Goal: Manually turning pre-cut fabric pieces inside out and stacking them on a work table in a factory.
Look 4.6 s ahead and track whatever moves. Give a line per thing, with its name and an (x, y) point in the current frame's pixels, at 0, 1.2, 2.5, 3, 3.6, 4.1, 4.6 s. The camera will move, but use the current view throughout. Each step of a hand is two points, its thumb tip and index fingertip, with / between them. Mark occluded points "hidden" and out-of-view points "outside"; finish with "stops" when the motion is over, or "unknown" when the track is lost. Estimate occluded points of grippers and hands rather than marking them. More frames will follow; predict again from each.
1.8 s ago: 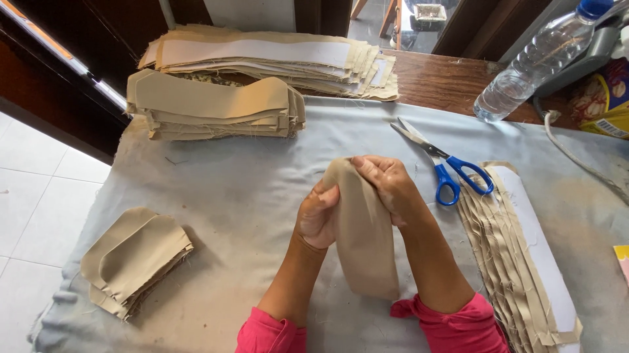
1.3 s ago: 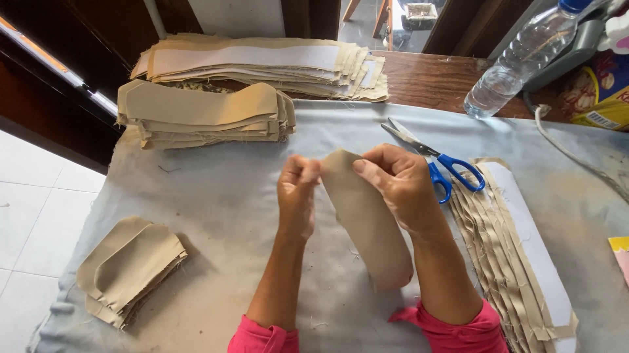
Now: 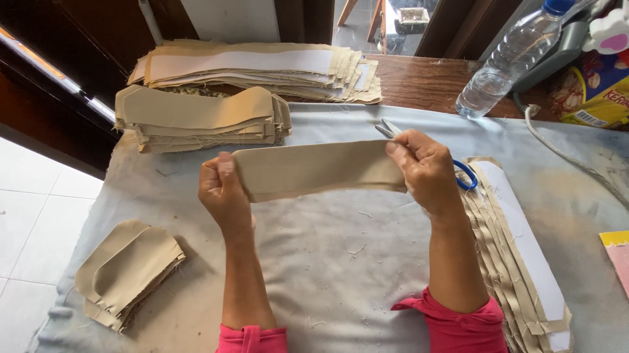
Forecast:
beige fabric cuff piece: (316, 169) (335, 171) (286, 133) (175, 181) (195, 171) stops
beige fabric cuff piece: (519, 240) (519, 240) (519, 240) (519, 240) (517, 241) (391, 172) (337, 212)
left hand: (226, 157)/(235, 166) (260, 167)/(261, 159) (272, 156)/(268, 153) (193, 173)/(143, 193) (247, 162)/(224, 143) (373, 181)/(371, 160) (341, 171)/(319, 151)
right hand: (391, 146)/(388, 150) (407, 157)/(402, 143) (369, 153)/(364, 137) (363, 159)/(358, 140) (489, 196)/(499, 182) (401, 172)/(391, 150) (351, 161)/(351, 147)

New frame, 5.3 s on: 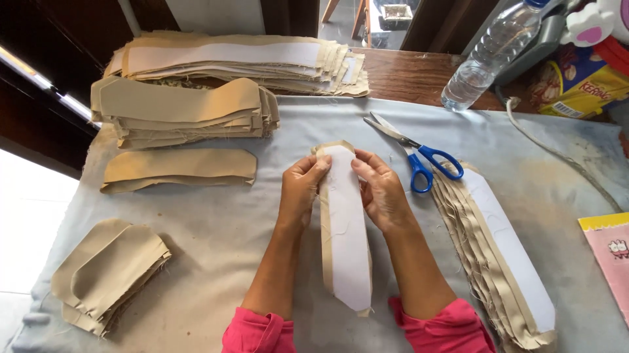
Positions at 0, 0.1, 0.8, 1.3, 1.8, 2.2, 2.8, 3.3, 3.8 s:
beige fabric cuff piece: (345, 227) (350, 226) (361, 200) (353, 194) (355, 202) (359, 218) stops
blue-handled scissors: (411, 146) (411, 146) (425, 138) (433, 173) stops
left hand: (332, 159)/(331, 160) (331, 156)/(329, 155) (332, 146)/(328, 143) (333, 138)/(329, 131) (336, 146)/(335, 140) (357, 163)/(356, 158) (353, 152)/(352, 153) (349, 152)/(347, 158) (347, 151)/(345, 156)
right hand: (352, 163)/(348, 154) (351, 157)/(348, 146) (402, 165)/(417, 141) (426, 162)/(440, 150) (402, 142)/(398, 144) (363, 147)/(367, 137) (360, 151)/(359, 145) (357, 154)/(353, 150) (361, 158)/(347, 154)

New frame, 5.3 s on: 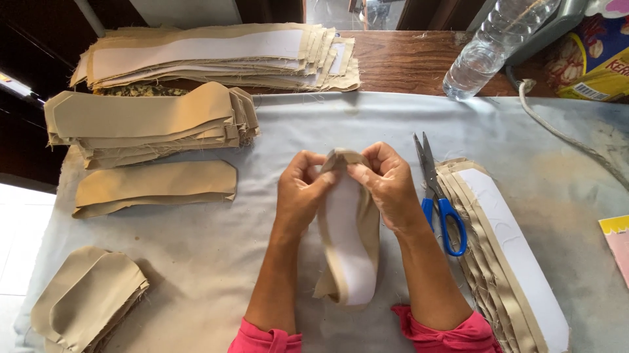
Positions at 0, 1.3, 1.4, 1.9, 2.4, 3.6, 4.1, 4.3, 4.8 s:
beige fabric cuff piece: (349, 230) (311, 206) (312, 198) (333, 211) (345, 245) (360, 243) (348, 238) (347, 237) (340, 232)
left hand: (330, 173)/(327, 165) (293, 179)/(297, 163) (264, 187)/(292, 144) (309, 166)/(287, 132) (335, 186)/(339, 156) (353, 189)/(361, 181) (351, 179)/(348, 175) (334, 165)/(340, 170) (304, 163)/(298, 166)
right hand: (346, 165)/(355, 162) (318, 209)/(316, 211) (331, 207)/(324, 203) (336, 201)/(318, 199) (350, 174)/(339, 167) (368, 150)/(360, 166) (361, 150)/(359, 154) (350, 165)/(350, 160) (332, 190)/(325, 189)

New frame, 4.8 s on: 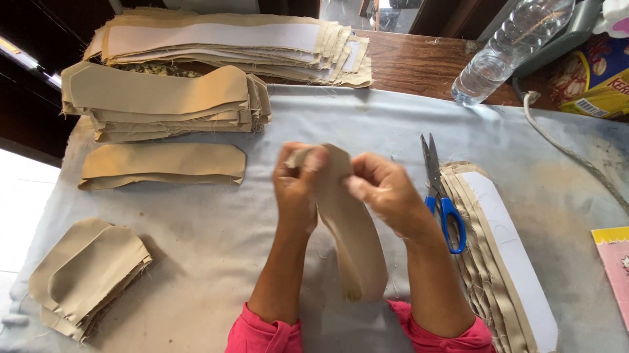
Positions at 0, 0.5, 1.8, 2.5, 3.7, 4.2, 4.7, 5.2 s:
beige fabric cuff piece: (349, 221) (280, 183) (301, 153) (317, 151) (330, 164) (296, 117) (157, 161) (174, 176)
beige fabric cuff piece: (508, 255) (508, 255) (508, 255) (508, 255) (508, 255) (508, 255) (508, 255) (525, 270)
left hand: (319, 151)/(312, 154) (201, 142)/(205, 151) (194, 139)/(197, 146) (229, 137)/(230, 147) (231, 154)/(230, 161) (252, 127)/(198, 133) (170, 152)/(125, 170) (291, 129)/(266, 108)
right hand: (345, 179)/(338, 177) (342, 204)/(335, 203) (391, 145)/(383, 149) (412, 144)/(406, 164) (424, 167)/(420, 155) (396, 155)/(392, 146) (445, 168)/(439, 149) (484, 188)/(493, 168)

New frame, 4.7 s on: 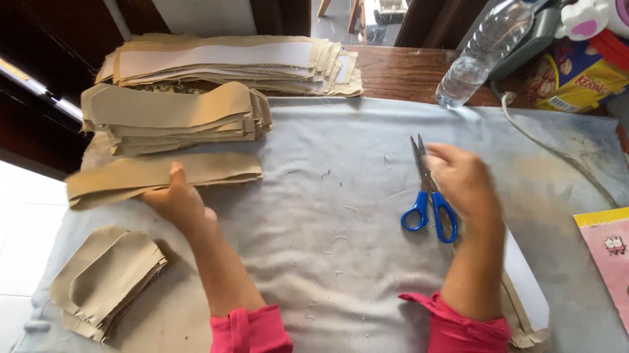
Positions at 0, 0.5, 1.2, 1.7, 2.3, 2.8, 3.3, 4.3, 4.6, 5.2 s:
beige fabric cuff piece: (165, 175) (184, 186) stops
beige fabric cuff piece: (514, 265) (513, 254) (400, 202) (361, 208) (347, 205) (350, 212) (338, 215) (358, 215) (377, 207) (384, 212)
left hand: (178, 165)/(136, 184) (289, 137)/(266, 120) (352, 162)/(357, 156) (333, 159)/(309, 144) (328, 151)/(334, 154) (335, 155)/(336, 157) (325, 152)/(330, 156) (327, 168)/(321, 166) (329, 161)/(334, 161) (334, 171)/(327, 172)
right hand: (430, 166)/(424, 150) (469, 183)/(476, 165) (386, 150)/(387, 132) (358, 165)/(353, 143) (348, 161)/(348, 139) (350, 160)/(341, 152) (336, 170)/(321, 167) (344, 172)/(344, 175) (361, 166)/(364, 167) (356, 173)/(354, 171)

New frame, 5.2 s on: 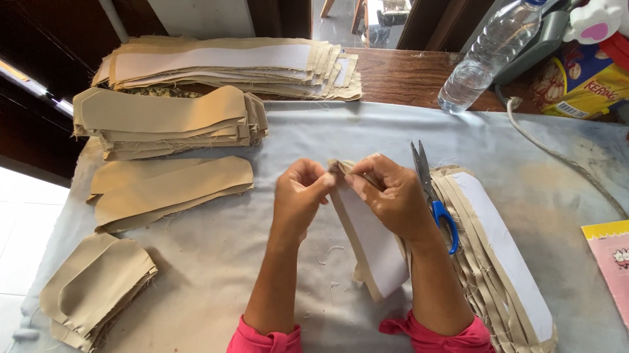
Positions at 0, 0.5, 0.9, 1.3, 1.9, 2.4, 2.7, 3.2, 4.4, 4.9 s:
beige fabric cuff piece: (371, 230) (343, 231) (353, 235) (366, 240) (363, 201) (312, 201) (346, 224) (355, 234) (371, 228) (378, 230)
left hand: (329, 176)/(323, 177) (320, 166)/(320, 162) (326, 173)/(332, 170) (330, 173)/(337, 166) (308, 162)/(326, 163) (294, 165)/(273, 136) (312, 174)/(317, 140) (341, 178)/(347, 193) (351, 175)/(363, 179) (363, 196)/(369, 179)
right hand: (352, 180)/(350, 178) (328, 209)/(324, 210) (348, 172)/(346, 166) (345, 181)/(347, 175) (371, 176)/(359, 169) (347, 232)/(345, 240) (339, 185)/(339, 167) (376, 151)/(372, 152) (379, 149)/(379, 169) (371, 149)/(372, 169)

